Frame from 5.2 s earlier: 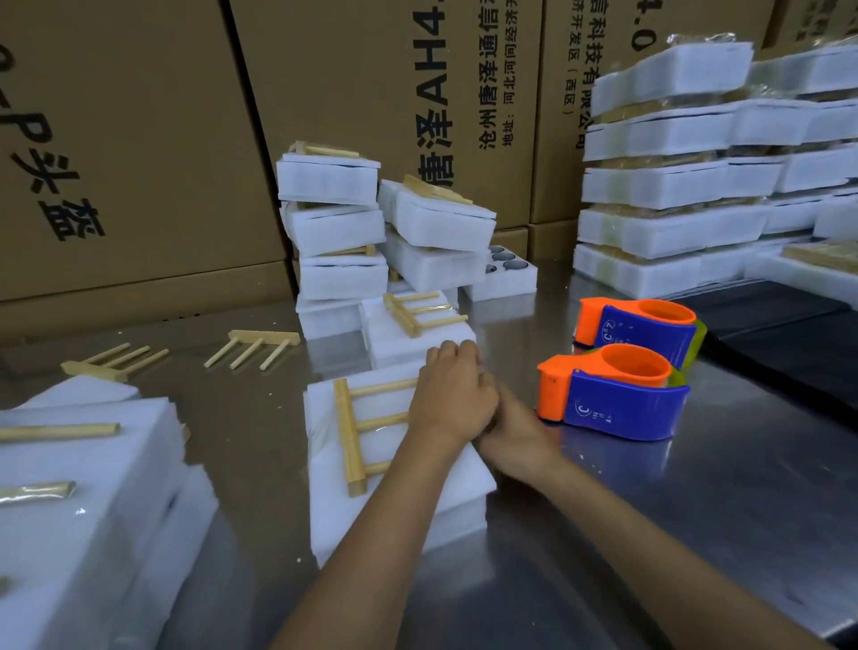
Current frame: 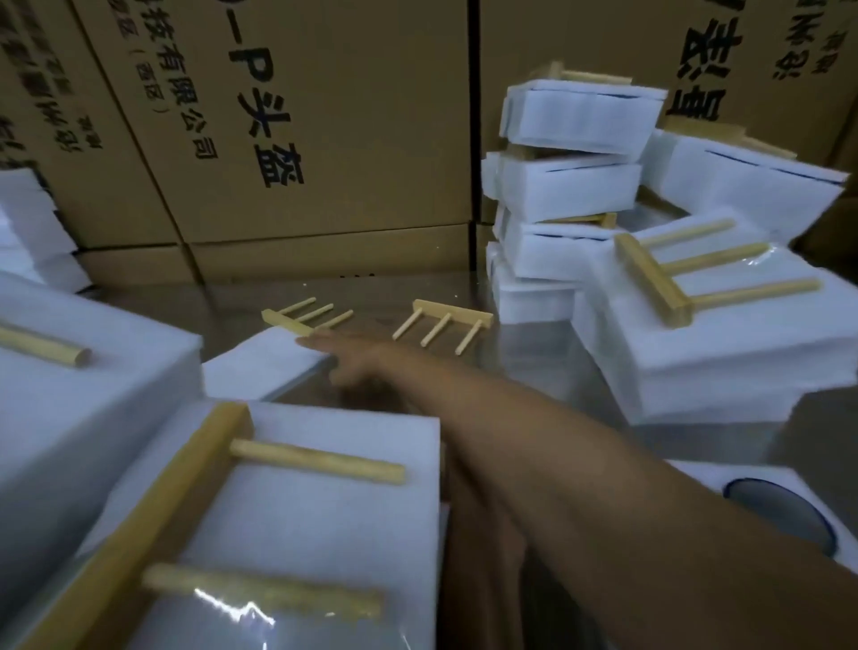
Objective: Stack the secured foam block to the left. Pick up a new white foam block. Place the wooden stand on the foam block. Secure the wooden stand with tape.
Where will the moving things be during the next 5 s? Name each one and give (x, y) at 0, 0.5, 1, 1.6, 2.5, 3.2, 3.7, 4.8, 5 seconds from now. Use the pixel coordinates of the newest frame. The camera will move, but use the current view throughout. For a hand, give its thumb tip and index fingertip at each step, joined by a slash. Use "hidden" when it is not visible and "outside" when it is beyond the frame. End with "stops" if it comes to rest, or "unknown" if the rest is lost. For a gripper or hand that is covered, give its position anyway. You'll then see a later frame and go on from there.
thin white foam sheet: (265, 363) (255, 357) (413, 219) (730, 577) outside outside outside outside outside
three-peg wooden stand: (444, 322) (444, 322) (444, 322) (444, 322) (439, 321) (491, 328) (795, 633) outside outside
right hand: (336, 375)/(312, 335) (324, 344)/(315, 340) (661, 184)/(635, 196) (797, 471)/(759, 462) (449, 341)/(457, 357) (558, 268)/(532, 276) (812, 492)/(780, 439) outside outside

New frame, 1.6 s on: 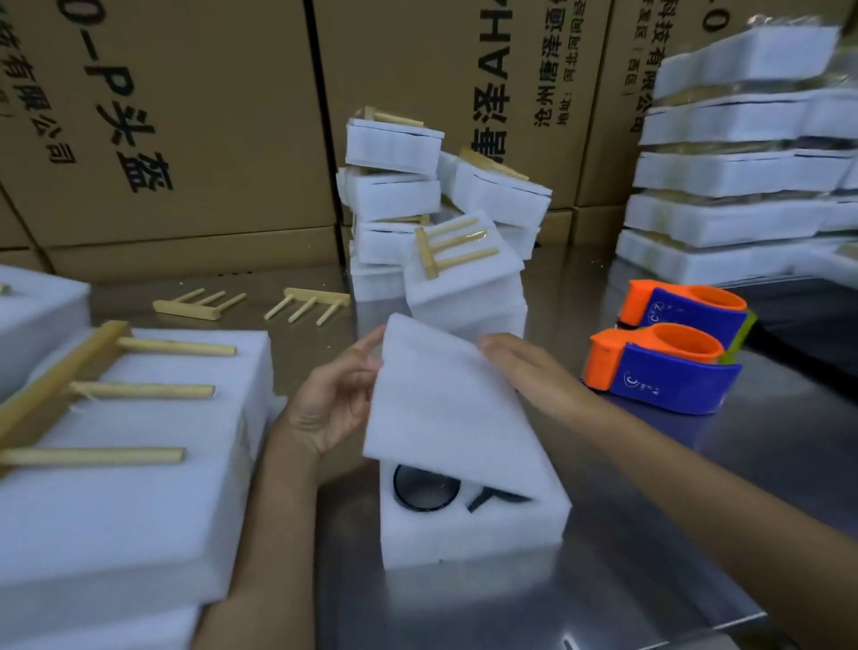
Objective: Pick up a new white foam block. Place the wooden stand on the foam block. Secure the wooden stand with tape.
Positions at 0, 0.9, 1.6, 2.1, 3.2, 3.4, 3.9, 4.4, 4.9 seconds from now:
thin white foam sheet: (449, 409) (466, 447) (466, 447) (478, 436) (523, 424) stops
three-peg wooden stand: (310, 303) (300, 298) (306, 280) (444, 405) (505, 394) stops
orange and blue tape dispenser: (662, 367) (662, 367) (662, 367) (662, 367) (653, 366) (658, 361) (665, 319) (661, 326) (662, 330)
left hand: (385, 369)/(408, 327) (330, 352)/(347, 352) (323, 356)/(337, 351) (402, 359)/(416, 353) (411, 332)/(421, 337) (448, 298)/(460, 304) (587, 289)/(611, 296) (551, 309)/(572, 309) (367, 259)/(393, 263)
right hand: (476, 346)/(467, 347) (308, 313)/(317, 325) (353, 244)/(338, 250) (476, 352)/(474, 333) (655, 324)/(664, 362) (683, 314)/(681, 352) (701, 251)/(675, 298) (679, 245)/(649, 297) (656, 249)/(664, 292)

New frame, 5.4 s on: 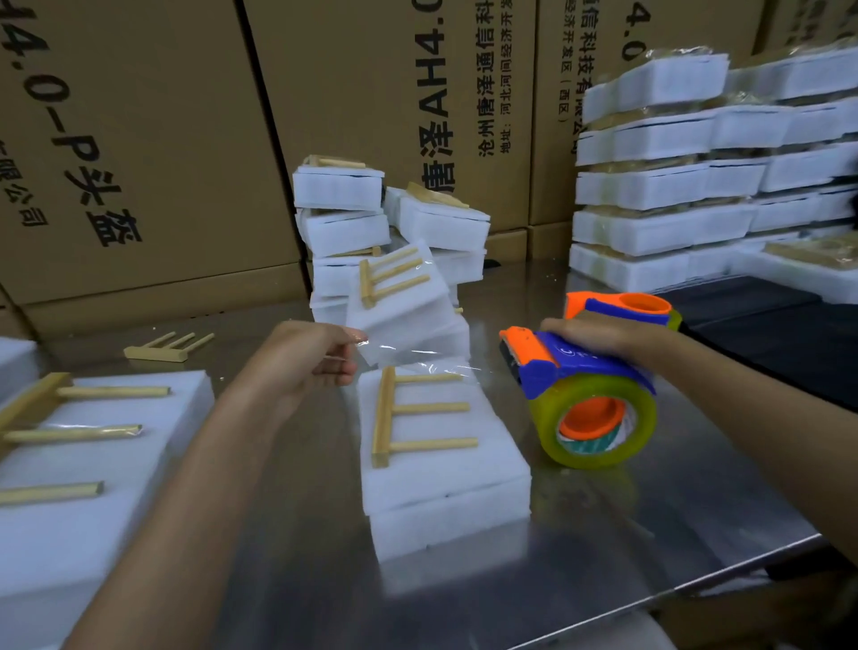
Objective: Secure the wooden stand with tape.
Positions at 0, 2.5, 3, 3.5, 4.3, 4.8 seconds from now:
orange and blue tape dispenser: (581, 393) hidden (549, 381) (552, 381) (623, 378) (615, 378)
left hand: (361, 340)/(364, 345) (309, 347)/(325, 344) (358, 446)/(339, 400) (451, 371)/(438, 350) (456, 375)/(449, 356) (451, 391)/(458, 362)

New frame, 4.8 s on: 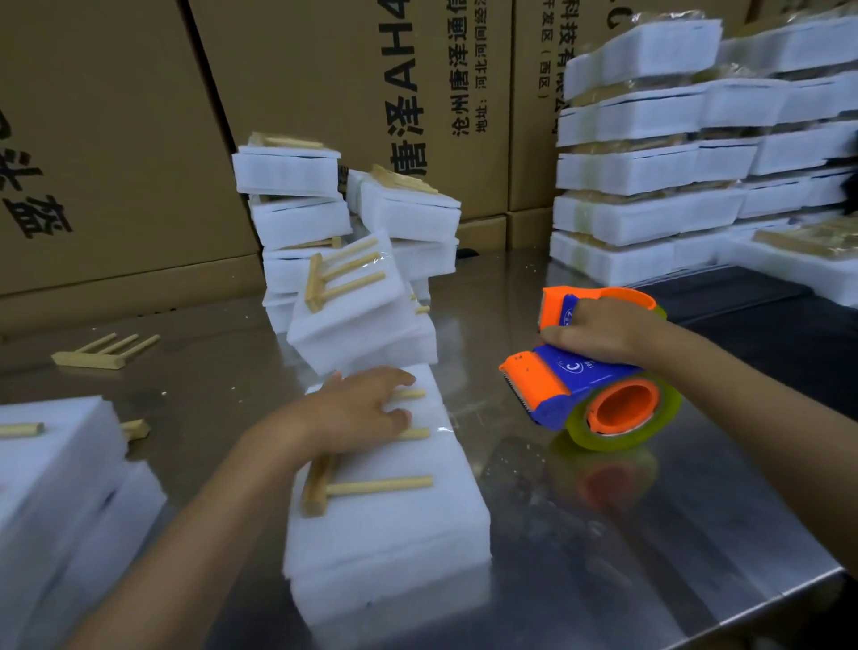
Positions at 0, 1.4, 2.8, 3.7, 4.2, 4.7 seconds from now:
white foam tray of round lenses: (389, 560) (389, 560) (389, 560) (389, 560) (390, 557) (372, 568)
three-peg wooden stand: (355, 453) (355, 453) (355, 453) (355, 453) (333, 453) (313, 460)
orange and blue tape dispenser: (593, 391) (576, 400) (595, 397) stops
left hand: (405, 410)/(417, 373) (489, 385)/(471, 414) (476, 357)/(493, 388) (346, 345)/(347, 311) (323, 426)/(325, 409) (319, 423)/(298, 377)
right hand: (536, 329)/(570, 351) (515, 340)/(551, 349) (478, 375)/(502, 360) (454, 442)/(471, 432) (424, 432)/(403, 440) (435, 427)/(415, 417)

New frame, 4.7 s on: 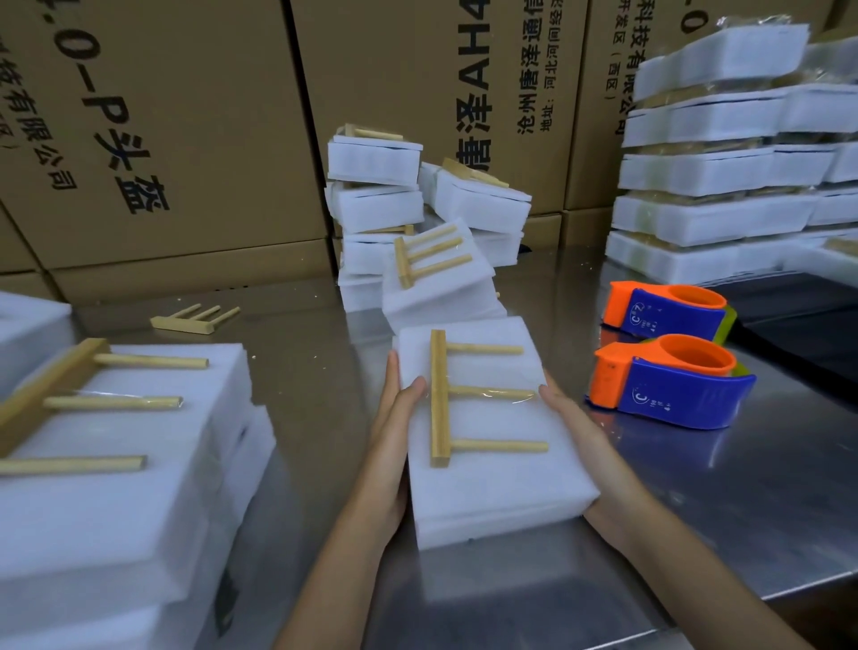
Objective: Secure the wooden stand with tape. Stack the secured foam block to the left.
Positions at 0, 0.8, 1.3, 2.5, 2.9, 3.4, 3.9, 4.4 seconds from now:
white foam block with taped wooden stand: (438, 275) (438, 275) (438, 275) (440, 273) (426, 277) (425, 275) (445, 266) (456, 264)
white foam tray of round lenses: (493, 499) (498, 505) (495, 498) (561, 298) (550, 304) (563, 322) (550, 332) (548, 313)
thin white foam sheet: (489, 415) (492, 423) (488, 419) (555, 264) (548, 269) (551, 284) (542, 292) (553, 272)
three-peg wooden stand: (466, 394) (469, 401) (468, 396) (545, 253) (534, 256) (532, 272) (523, 275) (532, 247)
left hand: (434, 378)/(405, 341) (434, 393)/(415, 386) (432, 391)/(405, 371) (436, 348)/(443, 368) (425, 346)/(434, 359) (431, 339)/(437, 353) (449, 312)/(456, 336) (460, 313)/(403, 285)
right hand: (535, 390)/(513, 381) (538, 397)/(533, 370) (537, 395)/(521, 386) (569, 249)/(576, 262) (569, 264)/(561, 271) (574, 279)/(572, 287) (542, 266)/(545, 269) (466, 263)/(476, 270)

